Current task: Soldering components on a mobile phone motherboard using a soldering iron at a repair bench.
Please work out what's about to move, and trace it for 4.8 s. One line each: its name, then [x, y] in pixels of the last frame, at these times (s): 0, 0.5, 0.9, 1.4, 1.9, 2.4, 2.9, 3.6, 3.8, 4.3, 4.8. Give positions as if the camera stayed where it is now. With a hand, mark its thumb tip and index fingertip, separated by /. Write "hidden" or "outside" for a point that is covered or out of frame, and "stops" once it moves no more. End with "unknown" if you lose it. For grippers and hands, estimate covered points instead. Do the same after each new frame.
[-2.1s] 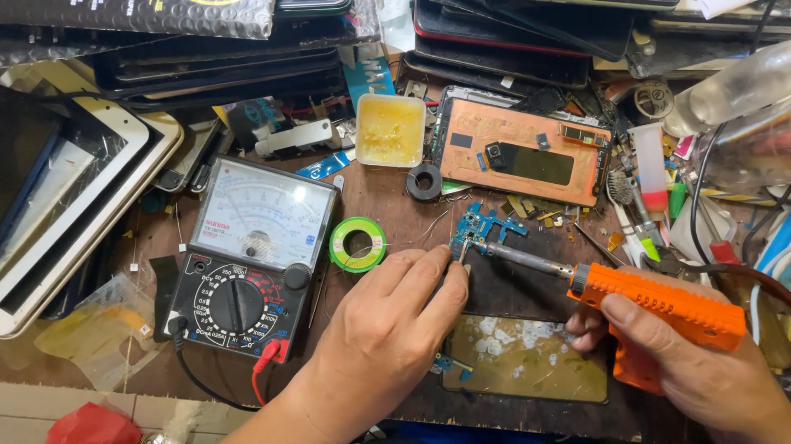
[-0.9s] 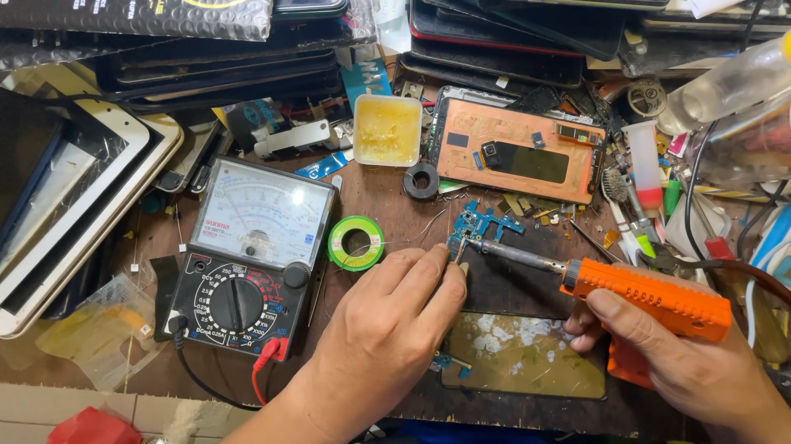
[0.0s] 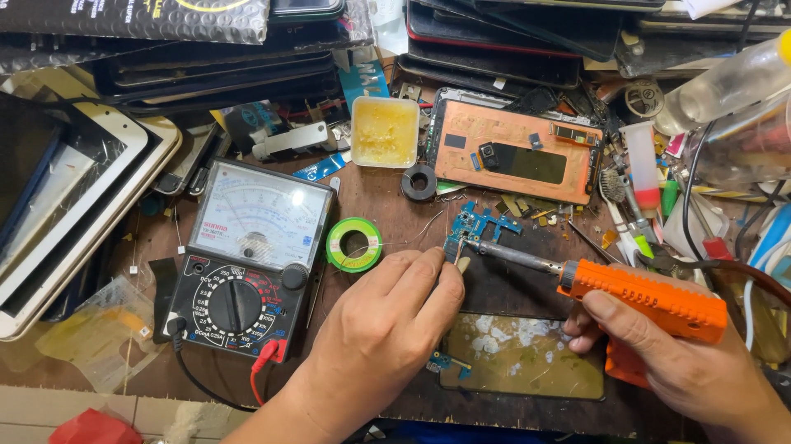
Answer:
orange soldering iron: [609, 290] [608, 290] [608, 293] [608, 295] [624, 299] [617, 300] stops
thin metal tweezers: [459, 253] [458, 255] [457, 256] [457, 260] [460, 261] [390, 156] [387, 136] [407, 179] [464, 247] [469, 260] [465, 252]
left hand: [444, 277]/[452, 266] [446, 273]/[451, 269] [450, 277]/[451, 272] [454, 280]/[450, 276] [448, 292]/[448, 277] [367, 177]/[365, 203] [348, 150]/[354, 175] [374, 192]/[381, 225] [449, 272]/[446, 263] [469, 317]/[468, 282] [465, 307]/[466, 277]
right hand: [598, 298]/[568, 304] [596, 298]/[568, 311] [595, 301]/[567, 308] [594, 304]/[564, 309] [617, 311]/[580, 309] [603, 316]/[572, 312] [597, 315]/[569, 319] [597, 315]/[569, 319] [600, 312]/[571, 311] [600, 313]/[572, 303] [595, 317]/[569, 308]

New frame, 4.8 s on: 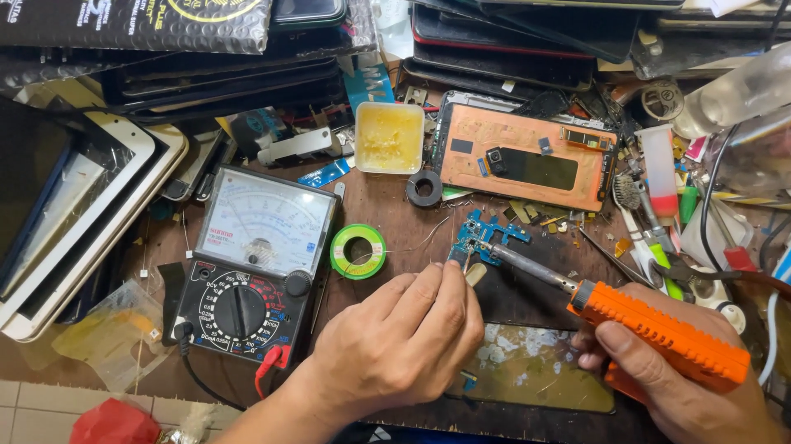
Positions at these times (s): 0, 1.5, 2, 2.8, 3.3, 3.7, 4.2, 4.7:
orange soldering iron: [624, 313] [618, 319] [608, 330] [605, 335] [605, 334] [604, 335] [603, 338] [594, 348]
left hand: [464, 321]/[467, 288] [460, 306]/[461, 283] [462, 303]/[461, 286] [458, 289]/[456, 286] [458, 288]/[456, 286] stops
right hand: [604, 328]/[577, 317] [597, 332]/[575, 332] [583, 343]/[585, 361] [577, 350]/[580, 345] [578, 349]/[585, 356] [579, 351]/[581, 353] [576, 353]/[576, 347] [564, 354]/[569, 350]

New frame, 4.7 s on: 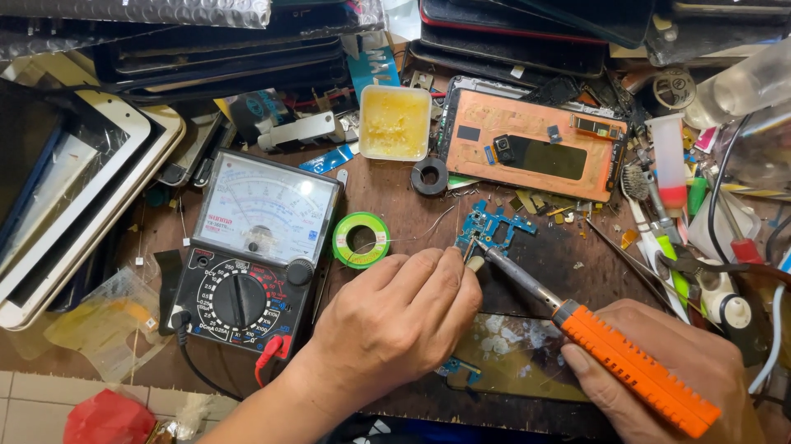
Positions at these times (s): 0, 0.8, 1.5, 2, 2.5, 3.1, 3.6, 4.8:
orange soldering iron: [601, 339] [596, 343] [600, 346] [599, 346] [599, 341] [602, 345] [626, 334] [626, 329]
thin metal tweezers: [470, 252] [468, 252] [468, 254] [468, 256] [467, 255] [467, 259] [473, 263] [397, 127]
left hand: [471, 276]/[462, 273] [469, 276]/[462, 273] [465, 276]/[460, 278] [465, 278]/[459, 281] [468, 278]/[457, 283] [462, 276]/[454, 289] [465, 287]/[463, 281] [350, 134]/[357, 144]
right hand: [570, 345]/[575, 342] [569, 349]/[574, 345] [574, 353]/[576, 343] [573, 355]/[575, 344] [573, 350]/[577, 345] [577, 354]/[578, 349] [603, 349]/[582, 343] [603, 342]/[582, 338]

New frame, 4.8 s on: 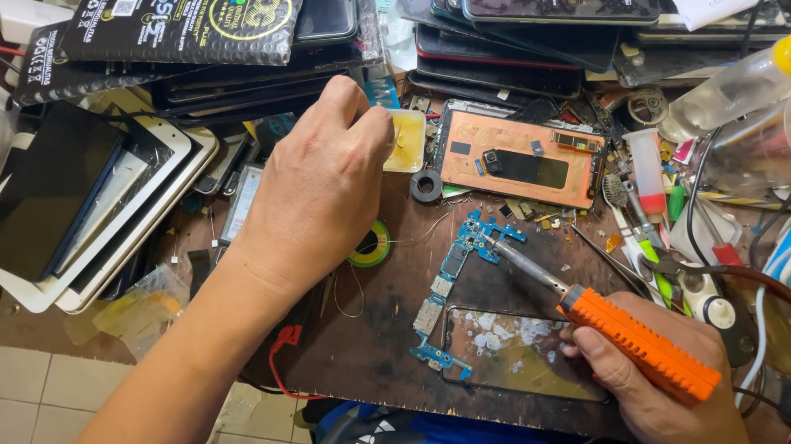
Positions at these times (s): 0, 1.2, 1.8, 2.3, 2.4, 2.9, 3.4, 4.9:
orange soldering iron: [606, 321] [607, 318] [603, 318] [594, 321] [593, 322] [590, 324] [591, 327] [587, 333]
thin metal tweezers: [394, 141] [460, 252] stops
left hand: [355, 147]/[361, 155] [463, 300]/[460, 278] [457, 280]/[456, 268] [456, 278]/[455, 268] [456, 277]/[455, 268] [457, 276]/[455, 269] [458, 272]/[457, 270] [458, 267]/[452, 274]
right hand: [584, 332]/[568, 331] [587, 335]/[569, 330] [580, 330]/[566, 334] [572, 335]/[568, 325] [572, 337]/[568, 327] [567, 338]/[569, 334] [566, 337]/[569, 337] [560, 337]/[565, 338]

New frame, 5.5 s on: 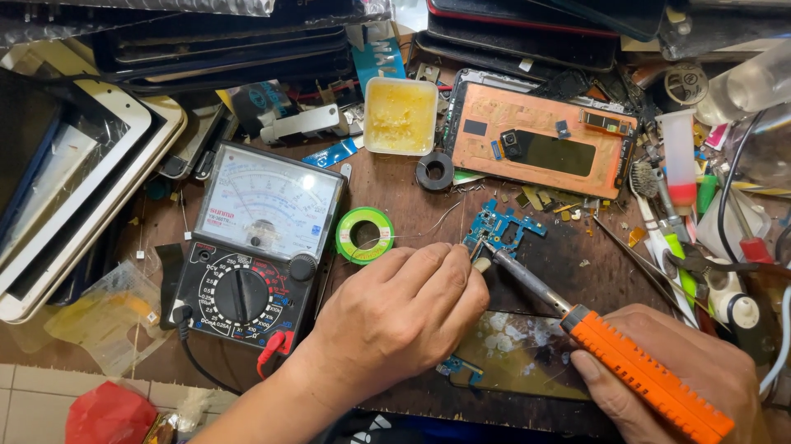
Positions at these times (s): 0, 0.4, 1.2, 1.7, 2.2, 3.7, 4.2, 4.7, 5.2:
orange soldering iron: [609, 344] [610, 343] [611, 343] [614, 341] [613, 341] [612, 343] [635, 333] stops
thin metal tweezers: [476, 252] [476, 252] [478, 253] [478, 252] [477, 253] [477, 254] [480, 261] [395, 136] [400, 126]
left hand: [474, 272]/[465, 280] [474, 272]/[466, 283] [472, 272]/[467, 279] [473, 270]/[465, 280] [473, 270]/[465, 280] [476, 272]/[463, 284] [474, 288]/[469, 282] [373, 143]/[361, 154] [381, 124]/[363, 140]
right hand: [583, 352]/[588, 345] [583, 351]/[589, 347] [583, 348]/[587, 346] [585, 346]/[587, 343] [585, 347]/[586, 342] [585, 351]/[583, 342] [614, 350]/[590, 331] stops

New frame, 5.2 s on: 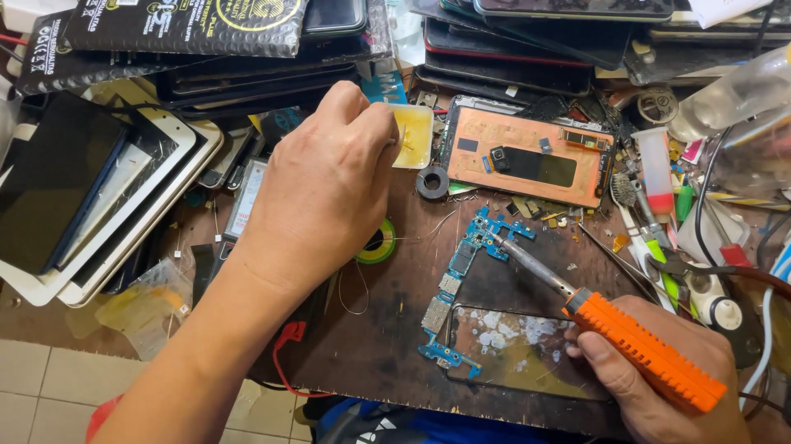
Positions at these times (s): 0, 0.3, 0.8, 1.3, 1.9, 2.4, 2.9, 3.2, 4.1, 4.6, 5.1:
orange soldering iron: [611, 326] [612, 324] [615, 320] [613, 321] [602, 324] [600, 325] [597, 326] [594, 331] [580, 342] [559, 359] [581, 343]
thin metal tweezers: [399, 141] [398, 148] [467, 250] stops
left hand: [384, 140]/[368, 153] [375, 160]/[372, 170] [465, 275]/[465, 262] [468, 291]/[469, 268] [464, 281]/[467, 266] [463, 277]/[466, 265] [462, 275]/[465, 266] [463, 275]/[465, 267] [464, 263]/[457, 272] stops
right hand: [589, 337]/[574, 337] [591, 337]/[575, 335] [597, 335]/[577, 316] [593, 334]/[576, 333] [584, 338]/[576, 338] [578, 339]/[574, 330] [575, 336]/[574, 334] [568, 335]/[574, 340] [554, 343]/[563, 341] [549, 365]/[541, 356] [559, 344]/[565, 345]

